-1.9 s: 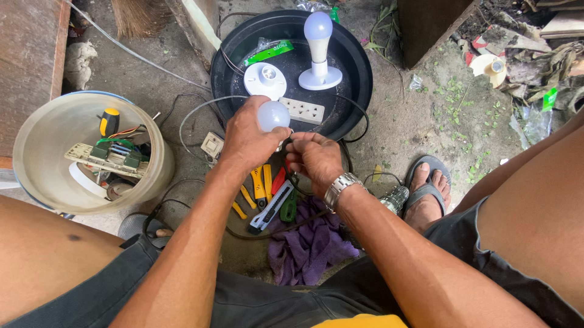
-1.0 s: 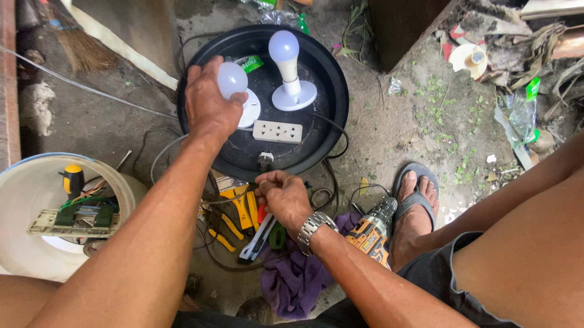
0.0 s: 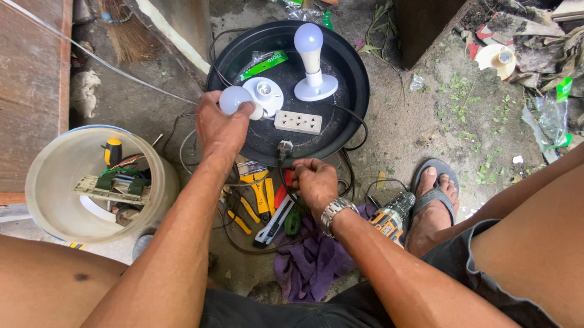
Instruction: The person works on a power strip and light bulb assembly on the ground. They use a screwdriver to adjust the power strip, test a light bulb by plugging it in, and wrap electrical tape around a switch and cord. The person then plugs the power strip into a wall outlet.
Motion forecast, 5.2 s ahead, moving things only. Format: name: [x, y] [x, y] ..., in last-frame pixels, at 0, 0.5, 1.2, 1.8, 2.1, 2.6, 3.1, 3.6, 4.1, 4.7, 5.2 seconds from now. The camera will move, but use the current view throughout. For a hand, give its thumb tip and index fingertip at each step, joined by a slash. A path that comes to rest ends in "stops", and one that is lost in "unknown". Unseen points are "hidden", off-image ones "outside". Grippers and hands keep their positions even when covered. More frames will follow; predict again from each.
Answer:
loose white light bulb: [239, 103] [190, 115] [198, 126] [183, 117] [194, 103] [336, 157] [375, 153] [580, 105] [567, 131] [554, 160] [554, 160]
black lamp cord with plug: [284, 151] [281, 146] [282, 150] [282, 150] [285, 147] [284, 147] [282, 147] [284, 140] [279, 132] [264, 138] [273, 116]
left hand: [250, 103]/[226, 97] [167, 104]/[190, 131] [187, 118]/[197, 135] [155, 114]/[188, 121] [164, 99]/[198, 114] [330, 135]/[323, 155] [390, 143]/[356, 143] [327, 141]/[329, 150] [251, 133]/[260, 132] [250, 134]/[261, 138] [274, 145]/[280, 147]
right hand: [298, 168]/[293, 164] [295, 170]/[291, 168] [289, 182]/[288, 184] [287, 190]/[290, 190] [288, 188]/[290, 188] [288, 189]/[292, 193] [292, 200]/[294, 191] [296, 197]/[297, 192] [293, 161]/[295, 163] [275, 176]/[277, 162] [289, 172]/[289, 170]

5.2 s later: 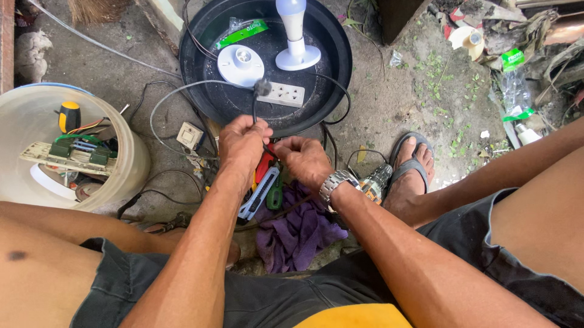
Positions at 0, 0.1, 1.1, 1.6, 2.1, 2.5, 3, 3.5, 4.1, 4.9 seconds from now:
white lamp socket with bulb fitted: [296, 39] [296, 39] [296, 39] [296, 39] [301, 47] [300, 44] [300, 58] [302, 65] [329, 65] [329, 65]
black lamp cord with plug: [260, 91] [262, 82] [246, 90] [222, 120] [239, 124] [240, 117] [252, 111] [247, 109] [270, 111] [300, 115]
white power strip: [282, 94] [282, 94] [282, 94] [282, 94] [282, 94] [282, 94] [282, 94] [282, 94] [282, 94] [299, 91]
left hand: [262, 121]/[268, 124] [258, 118]/[264, 119] [228, 89]/[235, 110] [209, 111]/[222, 129] [225, 126]/[232, 136] [248, 137]/[249, 142] [253, 130]/[261, 135] [248, 127]/[257, 129] [280, 142]/[274, 147] [225, 103]/[213, 100]
right hand: [277, 150]/[277, 149] [281, 153]/[281, 151] [300, 135]/[298, 142] [332, 111]/[337, 119] [323, 106]/[331, 110] [323, 88]/[333, 93] [320, 119]/[324, 118] [324, 110]/[321, 104] [283, 115]/[291, 132] [284, 128]/[282, 131]

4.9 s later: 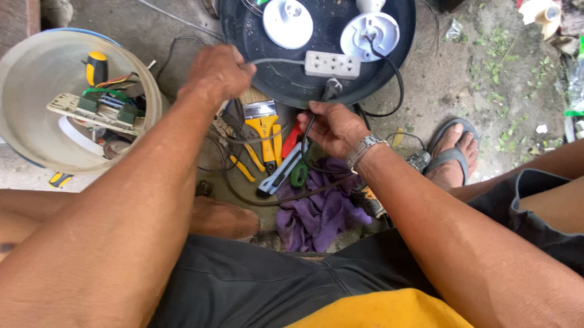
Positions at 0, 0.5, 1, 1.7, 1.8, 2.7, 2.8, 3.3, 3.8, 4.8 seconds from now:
black lamp cord with plug: [331, 90] [334, 88] [351, 78] [327, 63] [320, 59] [336, 87] stops
white power strip: [332, 65] [286, 68] [160, 41] [165, 27] [171, 23] [217, 70] stops
beige square switch with dark cord: [209, 104] [209, 104] [209, 104] [209, 104] [209, 104] [214, 101] [210, 95] [192, 34] [255, 80] [266, 142]
left hand: [253, 73]/[241, 70] [220, 84]/[223, 76] [80, 58]/[82, 61] [160, 50]/outside [177, 54]/[150, 14] [243, 127]/[240, 131] [238, 123]/[233, 131] [179, 47]/[198, 59] [266, 112]/[275, 111] [221, 105]/[221, 110]
right hand: [312, 104]/[310, 107] [316, 87]/[310, 91] [338, 79]/[333, 84] [319, 76]/[309, 93] [313, 81]/[304, 93] [306, 100]/[308, 103] [306, 98]/[307, 101] [289, 81]/[286, 83] [285, 53]/[269, 86] [263, 141]/[275, 128]

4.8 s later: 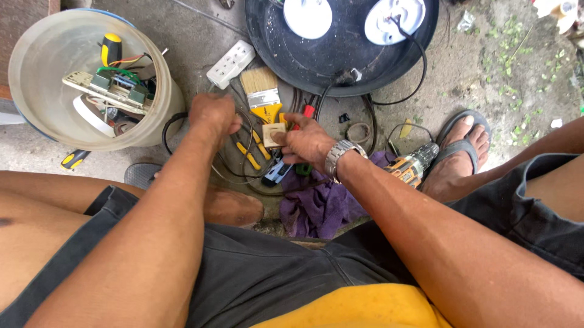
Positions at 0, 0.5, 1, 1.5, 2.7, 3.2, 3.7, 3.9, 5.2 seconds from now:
beige square switch with dark cord: [275, 135] [265, 97] [277, 50] hidden hidden [331, 67] [337, 89] [335, 92] hidden
left hand: [232, 97]/[232, 103] [210, 34]/[217, 37] unknown
right hand: [272, 134]/[284, 122] [283, 80]/[280, 93] [286, 107]/[268, 97] [322, 14]/[312, 43] [345, 19]/[336, 38] [339, 68]/[341, 77] [295, 33]/[295, 41] [290, 31]/[287, 38] [321, 15]/[309, 12]

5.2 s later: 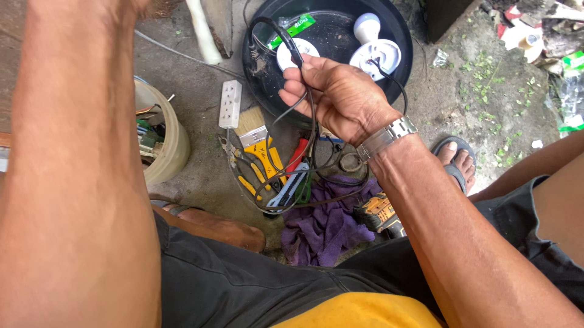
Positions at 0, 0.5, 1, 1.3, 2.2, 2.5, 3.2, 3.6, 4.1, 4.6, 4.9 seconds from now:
strip of cream tape: [203, 32] [285, 36] [254, 53] [257, 60] [260, 47] [261, 45] [275, 83] [278, 85] [280, 89] [275, 96] [267, 95]
left hand: outside/[246, 4] [271, 43]/[278, 55] [240, 63]/[248, 74] [244, 70]/[251, 80] [246, 51]/[255, 62] [250, 53]/[259, 62] [267, 88]/[276, 96] [268, 92]/[277, 101] [269, 100]/[273, 102] [266, 97]/[271, 89] [266, 101]/[278, 88]
right hand: [306, 64]/[295, 61] [298, 75]/[286, 70] [290, 76]/[276, 70] [283, 83]/[272, 70] [271, 94]/[278, 111] [284, 92]/[279, 95] [299, 76]/[290, 90] [296, 68]/[296, 86] [298, 74]/[308, 83] [282, 90]/[284, 91] [273, 99]/[269, 105]

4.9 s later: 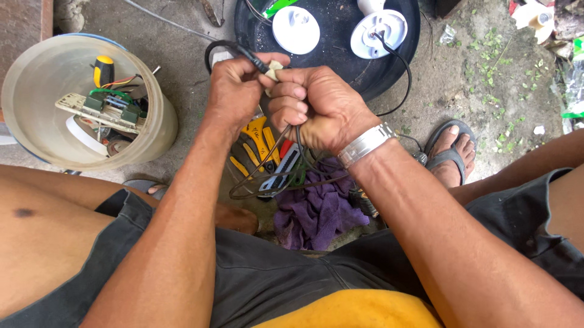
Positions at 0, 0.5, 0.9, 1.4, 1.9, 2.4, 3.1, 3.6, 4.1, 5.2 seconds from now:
strip of cream tape: [273, 71] [287, 79] [287, 78] [281, 77] [273, 78] [284, 74] [292, 71] [288, 58] [298, 88] [286, 91]
left hand: [271, 79]/[285, 64] [264, 56]/[262, 65] [286, 66]/[283, 77] [279, 73]/[280, 68] [272, 66]/[277, 70] [284, 65]/[292, 69] [283, 87]/[287, 78] [266, 62]/[276, 59] [243, 107]/[240, 107] [281, 86]/[281, 92]
right hand: [280, 75]/[275, 81] [292, 88]/[291, 92] [286, 89]/[284, 97] [283, 92]/[280, 100] [281, 104]/[275, 109] [288, 97]/[281, 104] [311, 80]/[318, 81] [307, 66]/[319, 77] [315, 68]/[321, 76] [309, 83]/[310, 90]

